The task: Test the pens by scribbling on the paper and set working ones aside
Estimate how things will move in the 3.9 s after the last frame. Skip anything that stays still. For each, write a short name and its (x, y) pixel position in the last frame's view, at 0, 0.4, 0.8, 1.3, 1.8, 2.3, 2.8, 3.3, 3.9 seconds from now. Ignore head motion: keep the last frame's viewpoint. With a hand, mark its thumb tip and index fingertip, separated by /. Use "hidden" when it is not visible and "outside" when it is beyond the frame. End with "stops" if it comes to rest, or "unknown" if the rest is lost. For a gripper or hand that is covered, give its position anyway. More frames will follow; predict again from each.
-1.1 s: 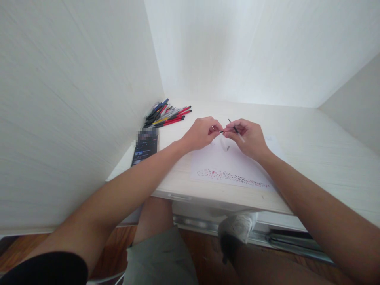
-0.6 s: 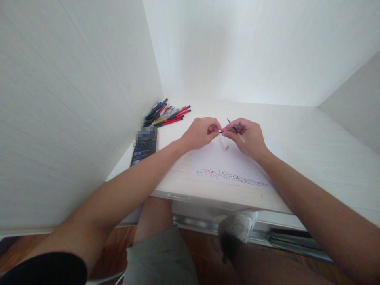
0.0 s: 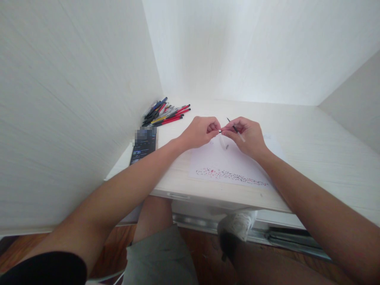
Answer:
black ink refill: (236, 130) (234, 130) (235, 131) (236, 129) (236, 129) (239, 128) (251, 122) (252, 122) (248, 124)
clear pen barrel: hidden hidden hidden (210, 137) (213, 137) (215, 133) (219, 129) (220, 132) (220, 133)
small black pen clicker: (220, 131) (220, 132) (221, 132) (224, 130) (224, 129) (224, 130) (231, 120) (231, 118) (228, 121)
left hand: (216, 132)/(219, 132) (216, 133)/(219, 133) (219, 131)/(218, 125) (205, 135)/(217, 134) (211, 138)/(216, 138) (215, 133)/(219, 133) (222, 132)/(225, 128) (223, 135)/(226, 131) (224, 135)/(224, 132)
right hand: (221, 132)/(227, 131) (220, 133)/(225, 132) (219, 134)/(225, 133) (223, 132)/(228, 132) (224, 132)/(230, 131) (224, 132)/(234, 129) (232, 123)/(246, 122) (231, 122)/(246, 121) (228, 124)/(244, 124)

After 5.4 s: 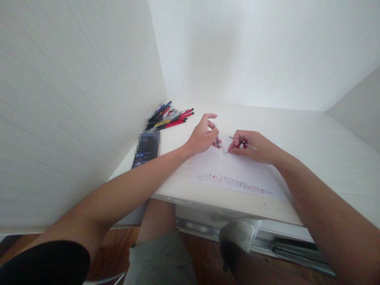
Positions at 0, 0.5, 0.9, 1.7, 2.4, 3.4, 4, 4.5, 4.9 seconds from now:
black ink refill: (243, 143) (245, 141) (247, 134) (252, 124) (247, 129) (248, 129) (247, 131) (254, 128) (252, 129)
translucent pen grip section: (223, 149) (223, 149) (223, 149) (223, 149) (223, 149) (223, 149) (221, 148) (220, 139) (225, 137)
small metal spring: (227, 152) (229, 146) (227, 138) (223, 132) (228, 132) (231, 132) (230, 135) (236, 133) (235, 135)
left hand: (217, 131)/(217, 118) (215, 135)/(222, 130) (226, 139)/(225, 138) (220, 131)/(220, 135) (225, 131)/(223, 136) (213, 146)/(224, 141) (220, 150)/(227, 150) (218, 139)/(223, 139) (220, 137)/(224, 136)
right hand: (229, 151)/(238, 148) (231, 146)/(237, 143) (229, 138)/(239, 136) (240, 122)/(233, 128) (234, 130)/(230, 130) (230, 131)/(232, 134) (230, 133)/(233, 136) (237, 131)/(241, 133) (236, 133)/(240, 135)

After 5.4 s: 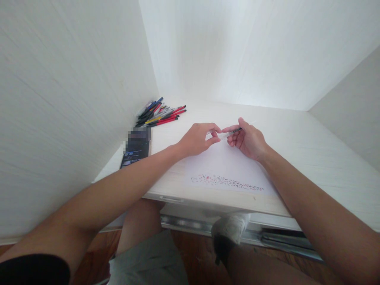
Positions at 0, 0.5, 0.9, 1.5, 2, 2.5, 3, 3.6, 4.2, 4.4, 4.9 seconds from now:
black ink refill: (237, 131) (236, 129) (236, 126) (232, 127) (230, 127) hidden hidden (233, 135) (229, 136) (232, 133) (225, 134)
clear pen barrel: hidden (208, 132) (207, 130) hidden hidden (202, 129) (217, 151) (221, 154) (221, 155) (221, 151) (219, 147)
translucent pen grip section: (224, 135) (226, 133) (225, 131) (225, 129) (224, 128) (226, 136) (240, 117) (240, 122) (237, 120) (238, 121) (231, 123)
left hand: (219, 138)/(221, 135) (221, 136)/(221, 131) (220, 134)/(219, 131) (219, 133)/(218, 123) (220, 130)/(214, 119) (224, 129)/(215, 125) (230, 138)/(235, 145) (230, 148)/(234, 149) (234, 152)/(236, 151) (233, 150)/(235, 149) (231, 141)/(231, 144)
right hand: (238, 114)/(227, 131) (248, 109)/(224, 123) (250, 107)/(235, 121) (234, 118)/(234, 128) (232, 125)/(236, 130) (227, 137)/(228, 142) (237, 111)/(235, 124) (236, 116)/(230, 121) (232, 116)/(225, 120) (233, 116)/(228, 120) (224, 124)/(214, 128)

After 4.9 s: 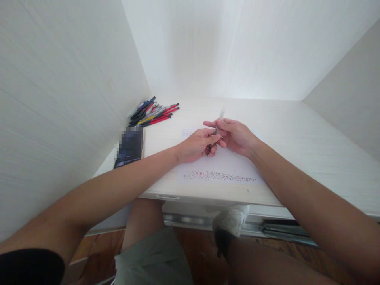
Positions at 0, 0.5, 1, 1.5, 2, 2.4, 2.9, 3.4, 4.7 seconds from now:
clear pen barrel: (211, 142) (211, 139) (212, 136) (212, 137) (212, 136) (211, 141) (208, 137) (204, 134) (205, 134)
translucent pen grip section: (221, 117) (222, 116) (223, 118) (224, 120) (225, 120) (224, 120) (223, 120) (221, 119) (224, 127)
left hand: (223, 135)/(223, 139) (221, 127)/(218, 135) (220, 127)/(217, 134) (221, 129)/(225, 135) (217, 131)/(225, 135) (219, 133)/(223, 135) (220, 133)/(217, 133) (217, 128)/(215, 131) (215, 130)/(211, 138)
right hand: (215, 118)/(206, 124) (215, 120)/(209, 124) (226, 108)/(219, 109) (226, 112)/(226, 107) (228, 109)/(224, 112) (228, 111)/(225, 114) (226, 113)/(225, 115) (224, 112)/(222, 116) (222, 125)/(230, 136)

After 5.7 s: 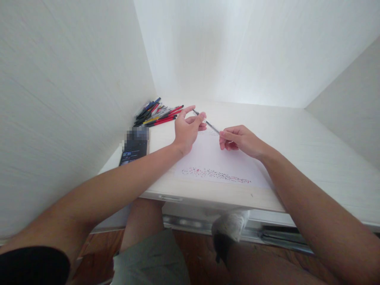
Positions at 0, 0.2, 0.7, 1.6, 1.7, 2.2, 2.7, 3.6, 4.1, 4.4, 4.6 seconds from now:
black ink refill: (213, 127) (213, 131) (222, 136) (240, 131) stops
clear pen barrel: (204, 120) (204, 123) (223, 121) (249, 129) (247, 129) (247, 129) (247, 129) (248, 129) stops
translucent pen grip section: (221, 135) (220, 138) (222, 146) (229, 134) stops
small black pen clicker: (194, 111) (196, 115) (223, 110) (262, 126) (260, 125) (257, 125) (258, 125) stops
left hand: (205, 113)/(196, 106) (205, 115)/(199, 110) (214, 115)/(211, 112) (226, 159)/(214, 138) stops
right hand: (219, 133)/(223, 146) (216, 135)/(221, 149) (218, 135)/(224, 141) (224, 133)/(225, 137) (224, 134)/(225, 138) stops

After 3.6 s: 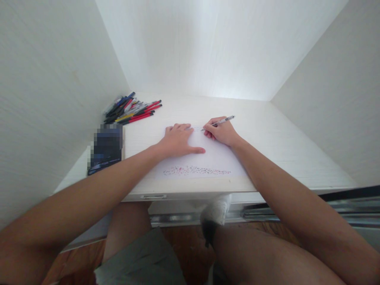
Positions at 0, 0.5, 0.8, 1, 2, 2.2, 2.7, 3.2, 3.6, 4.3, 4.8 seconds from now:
black ink refill: (216, 124) (216, 124) (217, 124) (217, 124) (218, 123) (217, 124) (223, 116) (227, 127) (231, 135) (215, 123) (213, 123)
clear pen barrel: (224, 121) (223, 121) (224, 120) (225, 121) (226, 120) (225, 121) (232, 115) (238, 125) (242, 131) (223, 117) (221, 118)
translucent pen grip section: (207, 127) (207, 128) (208, 128) (208, 128) (208, 128) (208, 128) (212, 117) (215, 130) (219, 137) (206, 127) (205, 128)
small black pen clicker: (233, 117) (232, 116) (233, 116) (234, 116) (235, 116) (234, 116) (243, 113) (250, 120) (256, 127) (232, 111) (230, 112)
right hand: (205, 127)/(206, 133) (206, 127)/(206, 133) (206, 127)/(207, 133) (206, 127)/(207, 132) (205, 126)/(207, 132) (205, 127)/(207, 132) (209, 115)/(210, 115) (213, 132)/(213, 131) (214, 136)/(215, 140) (204, 127)/(205, 130) (204, 127)/(204, 132)

